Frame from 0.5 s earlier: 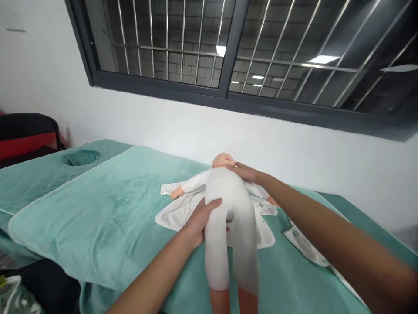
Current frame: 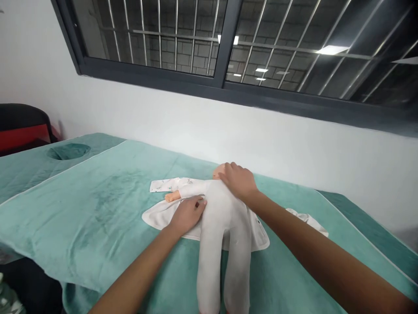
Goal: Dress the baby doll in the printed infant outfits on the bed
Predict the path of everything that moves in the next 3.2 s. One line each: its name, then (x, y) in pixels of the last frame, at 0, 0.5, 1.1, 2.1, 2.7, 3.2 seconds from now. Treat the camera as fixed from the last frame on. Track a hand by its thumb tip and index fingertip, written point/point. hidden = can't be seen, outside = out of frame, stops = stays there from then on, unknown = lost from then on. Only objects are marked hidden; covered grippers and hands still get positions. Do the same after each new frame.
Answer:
baby doll with white cloth body: (225, 207) (222, 209) (225, 211) (222, 209) (207, 208) (208, 210)
white printed infant top: (204, 214) (195, 215) (198, 211) (206, 212) (215, 215) (223, 214)
left hand: (206, 201)/(207, 206) (194, 204)/(199, 202) (177, 183)/(175, 182) (195, 187)/(193, 192) (199, 178)/(198, 182) (208, 198)/(206, 203)
right hand: (219, 176)/(222, 172) (191, 188)/(193, 184) (199, 185)/(200, 185) (235, 179)/(233, 192) (219, 181)/(217, 186) (227, 187)/(226, 192)

